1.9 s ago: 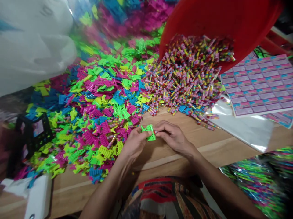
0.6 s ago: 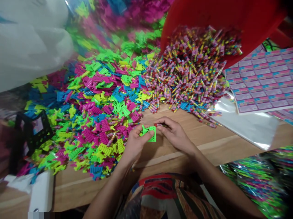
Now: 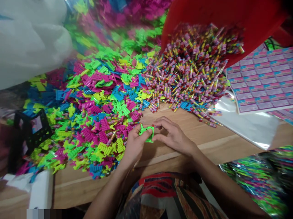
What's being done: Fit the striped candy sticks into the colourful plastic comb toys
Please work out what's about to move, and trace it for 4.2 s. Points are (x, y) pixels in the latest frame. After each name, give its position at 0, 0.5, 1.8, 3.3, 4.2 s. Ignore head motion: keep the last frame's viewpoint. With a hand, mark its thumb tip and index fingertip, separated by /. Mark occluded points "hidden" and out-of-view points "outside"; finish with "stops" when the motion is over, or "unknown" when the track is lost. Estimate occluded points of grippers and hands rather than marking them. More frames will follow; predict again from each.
green plastic comb toy: (147, 133) (148, 133) (150, 133) (153, 130) (150, 130)
right hand: (152, 138)/(152, 129) (152, 148)/(151, 127) (153, 145)/(156, 127) (162, 127)/(158, 122) (161, 128)/(159, 131)

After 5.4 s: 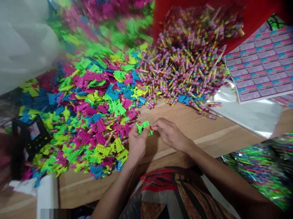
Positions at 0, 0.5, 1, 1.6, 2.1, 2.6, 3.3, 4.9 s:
green plastic comb toy: (144, 128) (141, 127) (145, 128) (146, 128) (145, 128) (96, 136) stops
left hand: (151, 125)/(148, 122) (149, 127)/(144, 123) (151, 128)/(146, 124) (151, 128)/(148, 126) (152, 128)/(148, 125) (76, 127)/(55, 117) (132, 106)/(134, 103) unknown
right hand: (155, 128)/(152, 132) (153, 125)/(152, 129) (155, 125)/(153, 127) (156, 126)/(154, 130) (156, 127)/(153, 131) (166, 107)/(162, 106) (161, 115)/(155, 115) unknown

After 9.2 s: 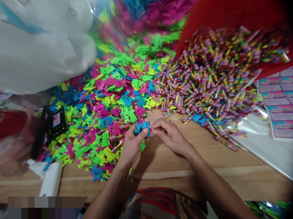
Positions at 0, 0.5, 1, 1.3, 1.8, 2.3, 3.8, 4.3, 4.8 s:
blue plastic comb toy: (142, 128) (152, 139) (148, 139) (148, 139) (147, 140) (147, 140) hidden (66, 171) (66, 171)
striped candy stick: (152, 130) (158, 136) (152, 137) (152, 137) (151, 143) (150, 143) hidden hidden hidden
left hand: (150, 129)/(146, 128) (153, 147)/(152, 134) (148, 148)/(147, 138) (149, 145)/(147, 136) (149, 143)/(146, 136) (147, 140)/(144, 136) unknown
right hand: (154, 131)/(151, 131) (160, 139)/(157, 134) (155, 139)/(151, 136) (153, 142)/(150, 139) (151, 146)/(147, 143) (151, 148)/(147, 144) (175, 126)/(171, 128) (177, 135)/(170, 135) (177, 136)/(172, 137)

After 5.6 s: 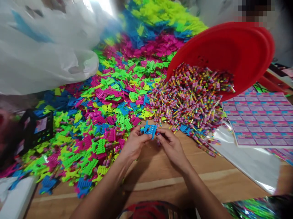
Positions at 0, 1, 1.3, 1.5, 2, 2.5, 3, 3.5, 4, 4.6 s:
blue plastic comb toy: (149, 130) (147, 136) (88, 131) (89, 131) (94, 131) stops
striped candy stick: (157, 132) (155, 139) hidden hidden hidden hidden hidden hidden hidden hidden
pink plastic comb toy: hidden hidden hidden hidden hidden (152, 131) (155, 137) (150, 137) (150, 138) (152, 141)
striped candy stick: hidden hidden hidden hidden (166, 145) (161, 132) (161, 136) (158, 137) (158, 138) (159, 140)
left hand: (155, 134)/(149, 127) (153, 139)/(146, 136) (106, 132)/(95, 119) (114, 122)/(107, 114) (135, 121)/(135, 117) (153, 131)/(149, 129) (156, 132)/(152, 134) (157, 137)/(149, 127) (156, 137)/(151, 135) (157, 139)/(155, 139)
right hand: (158, 136)/(154, 132) (156, 142)/(154, 141) (175, 139)/(171, 135) (167, 143)/(161, 143) (167, 144)/(165, 146) (161, 136)/(159, 130) (160, 138)/(157, 134) (157, 139)/(156, 135) (159, 138)/(154, 135) (159, 143)/(157, 141)

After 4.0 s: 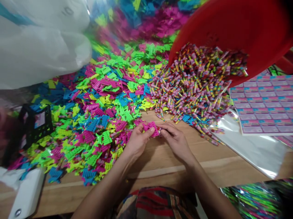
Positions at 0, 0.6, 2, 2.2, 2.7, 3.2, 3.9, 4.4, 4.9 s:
pink plastic comb toy: (152, 129) (153, 132) (88, 136) stops
pink plastic comb toy: hidden hidden (142, 123) (142, 120) (152, 127) (153, 128) (152, 128) (151, 129) (149, 128)
left hand: (157, 128)/(152, 127) (159, 131)/(156, 130) (142, 126)/(141, 120) (140, 123)/(141, 123) (158, 132)/(152, 126) (159, 130)/(155, 128) (160, 130)/(154, 130) (159, 129)/(154, 131) (156, 129)/(150, 130)
right hand: (161, 130)/(155, 126) (161, 134)/(159, 133) (163, 137)/(157, 138) (162, 136)/(159, 135) (159, 132)/(155, 130) (159, 132)/(157, 129) (161, 132)/(160, 133) (159, 132)/(158, 134) (159, 133)/(156, 133)

